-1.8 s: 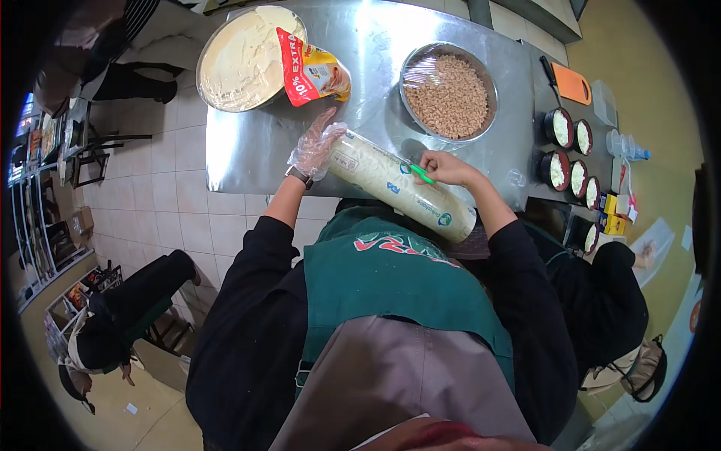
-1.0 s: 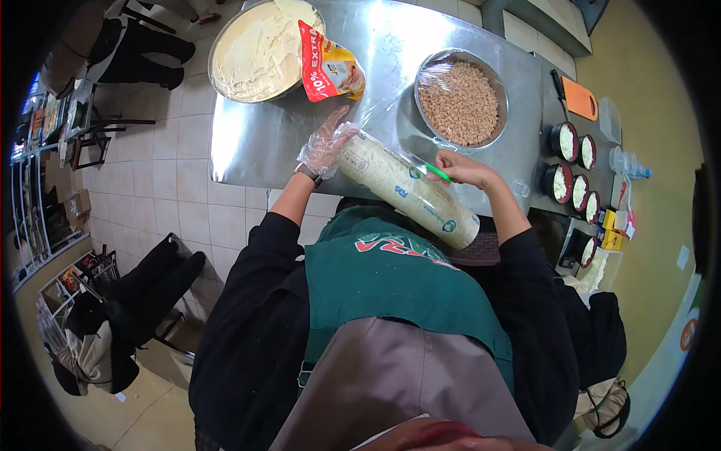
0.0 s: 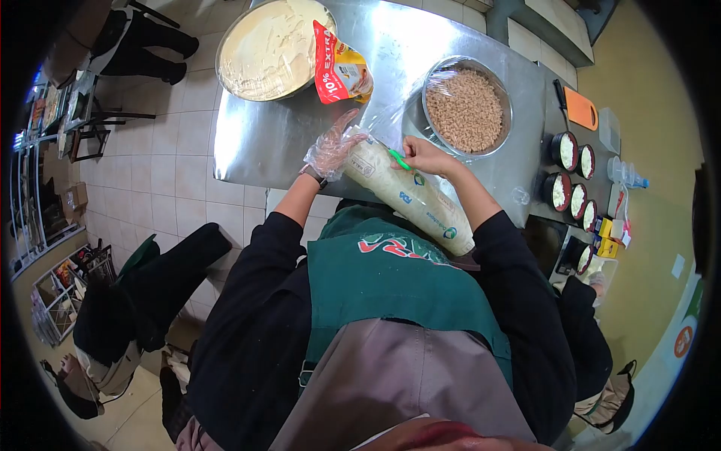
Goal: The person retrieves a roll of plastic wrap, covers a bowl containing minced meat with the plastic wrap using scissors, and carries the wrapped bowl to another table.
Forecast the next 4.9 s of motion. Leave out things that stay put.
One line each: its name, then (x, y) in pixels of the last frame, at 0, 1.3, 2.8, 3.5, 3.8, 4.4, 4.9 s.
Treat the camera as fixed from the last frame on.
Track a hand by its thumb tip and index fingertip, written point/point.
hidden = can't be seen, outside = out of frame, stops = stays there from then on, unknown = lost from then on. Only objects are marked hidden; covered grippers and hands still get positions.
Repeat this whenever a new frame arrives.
green-handled scissors: (397, 157) (408, 165) (378, 151) (361, 138) (371, 148) (469, 180) (483, 172)
right hand: (392, 165)/(409, 156) (405, 174)/(421, 164) (379, 159)/(402, 158) (364, 146)/(383, 146) (376, 155)/(390, 151) (468, 193)/(472, 186) (471, 169)/(479, 157)

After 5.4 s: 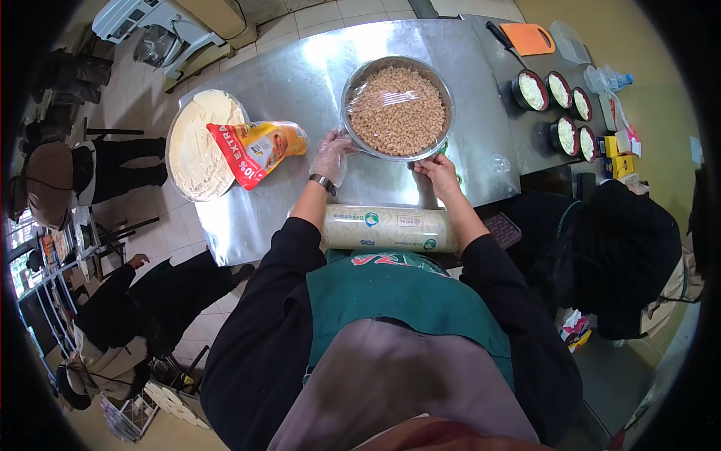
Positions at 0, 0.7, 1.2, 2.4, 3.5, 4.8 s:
steel bowl of minced meat: (398, 109) (398, 102) (397, 102) (372, 108) (375, 124) (380, 130)
left hand: (348, 139)/(348, 130) (338, 123)/(337, 114) (366, 126)/(349, 117) (331, 124)/(330, 123) (318, 121)/(313, 112) (316, 154)/(331, 147)
right hand: (421, 160)/(423, 156) (450, 135)/(450, 133) (454, 111)/(462, 108) (389, 51)/(377, 47) (389, 61)/(393, 69) (446, 132)/(440, 130)

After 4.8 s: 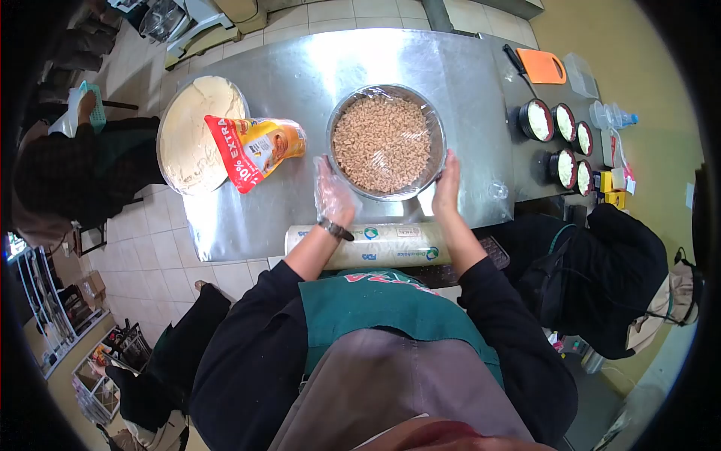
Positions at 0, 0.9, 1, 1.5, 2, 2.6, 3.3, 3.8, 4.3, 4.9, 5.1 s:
roll of plastic wrap: (372, 246) (372, 246) (372, 246) (379, 234) (373, 235) (473, 274) (481, 143) (464, 132) (496, 141) stops
steel bowl of minced meat: (385, 143) (388, 141) (389, 142) (388, 144) (385, 143) (383, 145) (345, 198) (346, 198) (349, 193) (348, 190) (366, 232)
left hand: (317, 160)/(332, 154) (335, 158)/(354, 149) (336, 159)/(357, 151) (328, 159)/(350, 160) (341, 162)/(331, 151) (346, 165)/(326, 141) (308, 219)/(292, 187) (306, 216)/(299, 199) (297, 200)/(286, 182) (272, 181)/(271, 161) (282, 215)/(273, 178)
right hand: (453, 155)/(447, 151) (437, 160)/(421, 162) (440, 156)/(421, 165) (459, 214)/(462, 218) (451, 226)/(444, 228) (539, 275)/(541, 266) (525, 136)/(547, 134) (490, 129)/(531, 109) (458, 196)/(463, 185) (395, 225)/(402, 205) (413, 274)/(426, 247)

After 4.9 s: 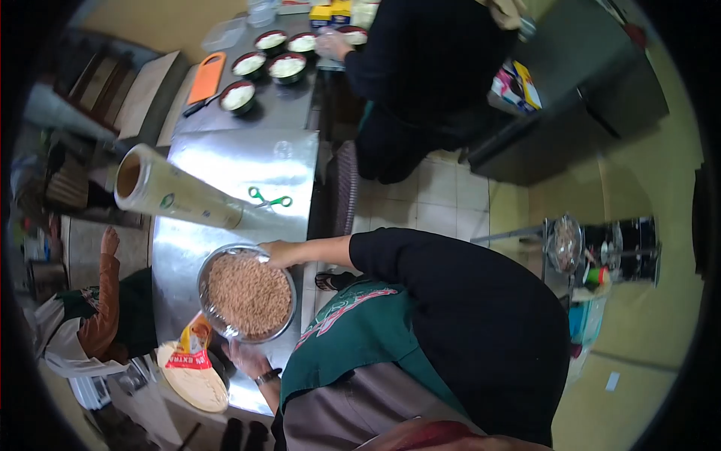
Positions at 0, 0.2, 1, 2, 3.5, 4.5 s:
steel bowl of minced meat: (247, 293) (252, 297) (522, 276) (561, 302) (566, 315) (578, 311)
black smartphone: hidden (560, 310) (560, 310) (563, 313) (563, 360) (563, 360)
left hand: (236, 345)/(225, 339) (230, 351)/(211, 346) (506, 271)/(494, 257) (564, 285)/(562, 287) (569, 261)/(559, 253) (572, 274)/(569, 273)
right hand: (266, 269)/(259, 256) (291, 270)/(276, 251) (551, 303)/(554, 277) (570, 308)/(581, 318) (576, 339)/(567, 335) (587, 296)/(590, 285)

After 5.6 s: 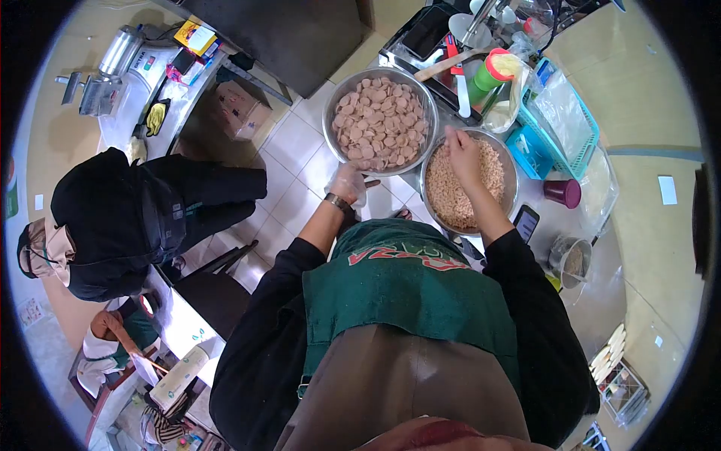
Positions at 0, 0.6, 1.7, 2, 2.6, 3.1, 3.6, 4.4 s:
steel bowl of sliced sausage: (380, 121) (362, 141) (371, 154) (372, 147) (386, 124) (390, 126) (392, 129) (394, 135)
left hand: (368, 165)/(369, 154) (347, 189)/(349, 185) (351, 200)/(353, 196) (356, 191)/(359, 184) (371, 157)/(373, 142) (382, 163)/(383, 143) (385, 160)/(388, 149) (353, 208)/(370, 203)
right hand: (441, 136)/(443, 141) (441, 143)/(437, 142) (409, 199)/(403, 179) (438, 189)/(437, 175) (447, 205)/(451, 197) (453, 236)/(451, 225) (463, 241)/(461, 233) (498, 211)/(448, 199)

